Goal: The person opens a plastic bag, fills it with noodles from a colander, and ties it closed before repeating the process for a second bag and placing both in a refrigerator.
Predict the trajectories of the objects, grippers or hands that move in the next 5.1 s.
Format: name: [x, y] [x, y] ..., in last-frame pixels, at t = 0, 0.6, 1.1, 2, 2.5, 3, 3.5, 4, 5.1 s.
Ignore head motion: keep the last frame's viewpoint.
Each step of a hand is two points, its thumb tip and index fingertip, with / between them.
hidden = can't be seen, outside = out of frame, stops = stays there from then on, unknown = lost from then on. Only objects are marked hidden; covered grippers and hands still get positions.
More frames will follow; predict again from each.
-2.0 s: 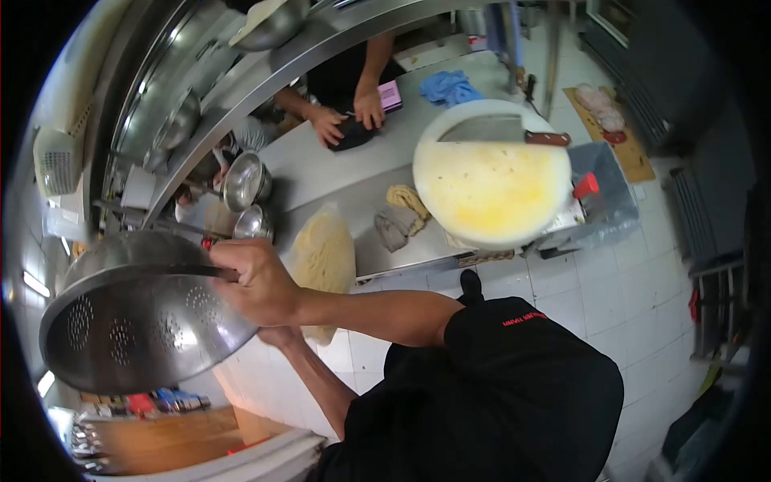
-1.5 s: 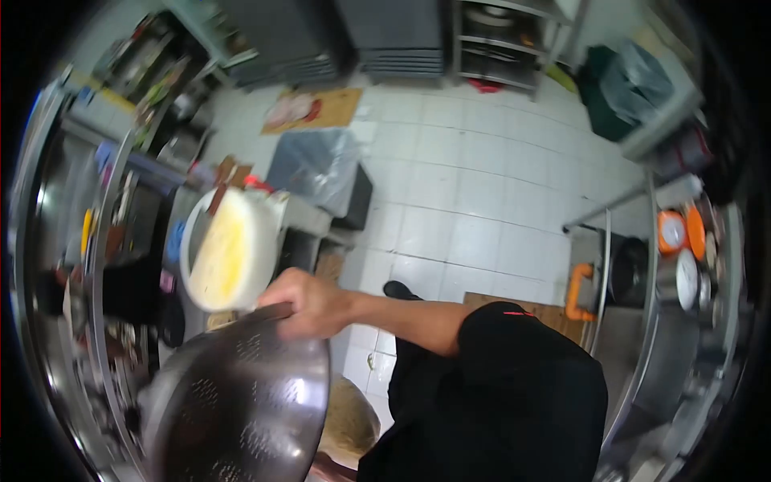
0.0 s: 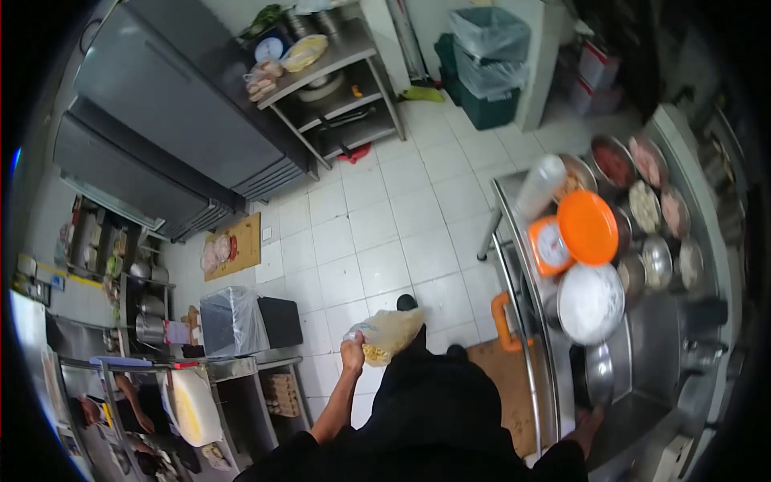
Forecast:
clear plastic bag of noodles: [389, 334] [342, 224] [307, 50] [336, 24] [328, 2] outside [322, 5] [322, 17] [324, 12]
left hand: [357, 331]/[364, 343] [318, 207]/[327, 217] [269, 27]/[276, 30] [326, 4]/[327, 6] [294, 10]/[291, 15] outside [297, 6]/[295, 14] [284, 7]/[280, 10] [290, 14]/[289, 18]
right hand: [598, 402]/[596, 404] [539, 329]/[536, 329] [486, 198]/[487, 198] [388, 36]/[388, 38] outside outside outside outside outside

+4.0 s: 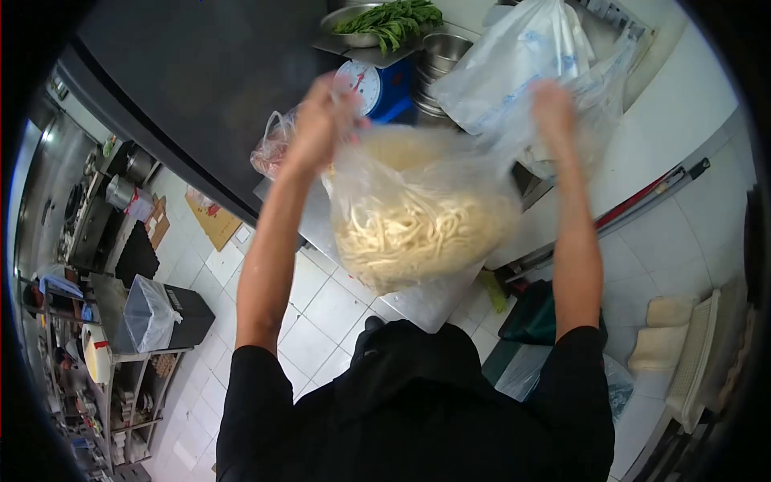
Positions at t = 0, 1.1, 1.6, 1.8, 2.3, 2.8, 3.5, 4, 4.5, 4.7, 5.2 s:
clear plastic bag of noodles: [419, 217] [425, 234] [421, 216] [419, 226] [416, 240] [405, 252] [399, 261] [392, 283] [401, 267] [394, 273] [429, 246]
left hand: [351, 104]/[352, 90] [338, 155]/[343, 149] [357, 168]/[372, 136] [384, 190]/[409, 160] [374, 195]/[368, 182] [432, 238]/[434, 206] [428, 227]/[443, 215] [402, 262]/[390, 251] [328, 205]/[351, 218] [378, 224]/[377, 255] [378, 287]/[360, 308]
right hand: [533, 99]/[529, 95] [549, 204]/[534, 176] [507, 196]/[492, 183] [463, 197]/[464, 188] [443, 224]/[442, 196] [440, 208]/[445, 212] [436, 201]/[437, 204] [460, 221]/[443, 217] [465, 184]/[451, 187] [477, 162]/[478, 193] [461, 160]/[482, 181]

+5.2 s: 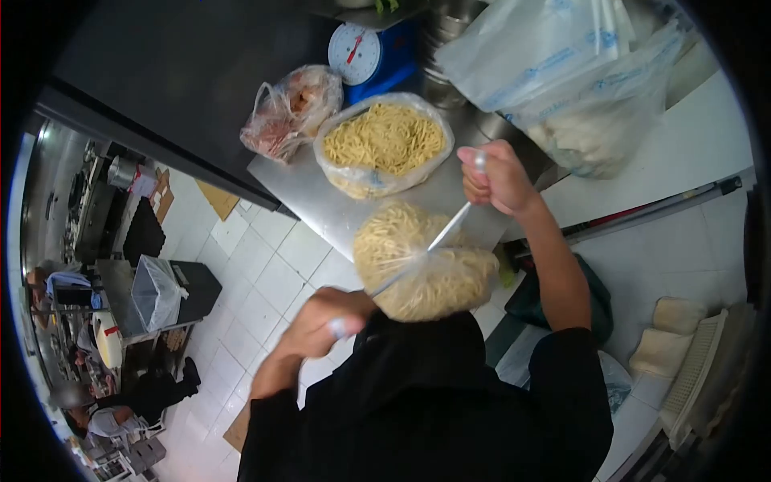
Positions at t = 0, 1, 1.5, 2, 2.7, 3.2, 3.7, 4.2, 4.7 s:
clear plastic bag of noodles: [422, 263] [382, 264] [388, 267] [398, 258] [403, 261] [393, 253] [355, 263] [364, 287] [255, 361]
left hand: [355, 319]/[341, 329] [405, 231]/[418, 230] [415, 222]/[419, 234] [419, 254]/[422, 247] [404, 243]/[400, 231] [351, 284]/[359, 285] [363, 274]/[370, 277] [405, 364]/[381, 364] [277, 375]/[263, 378]
right hand: [469, 148]/[493, 176] [419, 198]/[412, 182] [401, 223]/[381, 193] [449, 273]/[460, 274] [416, 227]/[418, 228] [424, 231]/[425, 230] [400, 268]/[398, 251] [404, 262]/[401, 261] [289, 329]/[283, 323]

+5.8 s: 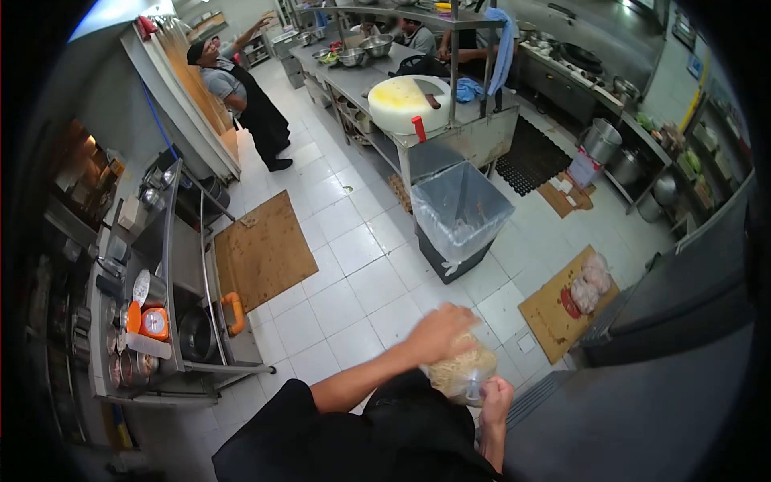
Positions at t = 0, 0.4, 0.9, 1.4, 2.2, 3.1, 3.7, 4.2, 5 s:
clear plastic bag of noodles: [461, 368] [554, 275] [622, 198] [641, 167] [594, 173] [600, 170] [616, 172] [667, 215] hidden
glass refrigerator door: hidden hidden [692, 187] [692, 187] [719, 275] [715, 191] [702, 175] stops
left hand: [470, 342]/[471, 325] [445, 292]/[440, 289] [613, 218]/[614, 212] [626, 167]/[622, 173] [593, 171]/[594, 171] [602, 169]/[597, 171] [619, 174]/[614, 174] [668, 211]/[665, 206] [668, 222]/[667, 225]
right hand: [486, 383]/[485, 391] [562, 283]/[564, 288] [620, 190]/[622, 191] [636, 139]/[636, 141] unknown

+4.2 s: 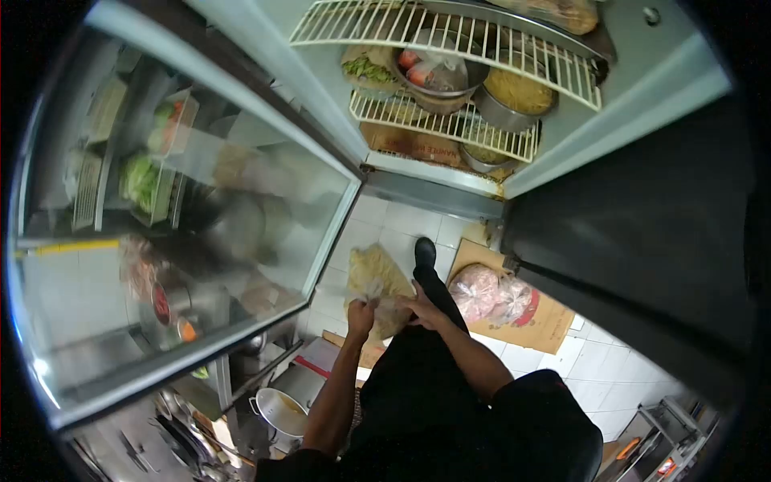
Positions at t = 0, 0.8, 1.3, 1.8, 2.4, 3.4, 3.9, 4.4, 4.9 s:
left hand: [377, 300]/[371, 311] [385, 274]/[385, 267] [361, 323]/[362, 314] [385, 375]/[376, 376] [465, 434]/[457, 422] [562, 386]/[560, 385] [661, 404]/[661, 404] [646, 408]/[643, 408] [656, 427]/[654, 426]
right hand: [397, 299]/[405, 288] [435, 106]/[432, 108] [419, 189]/[421, 182] [493, 367]/[490, 368] [475, 440]/[473, 437] [565, 442]/[564, 440] [586, 448]/[586, 446] [595, 463]/[595, 459] [606, 475]/[603, 474]

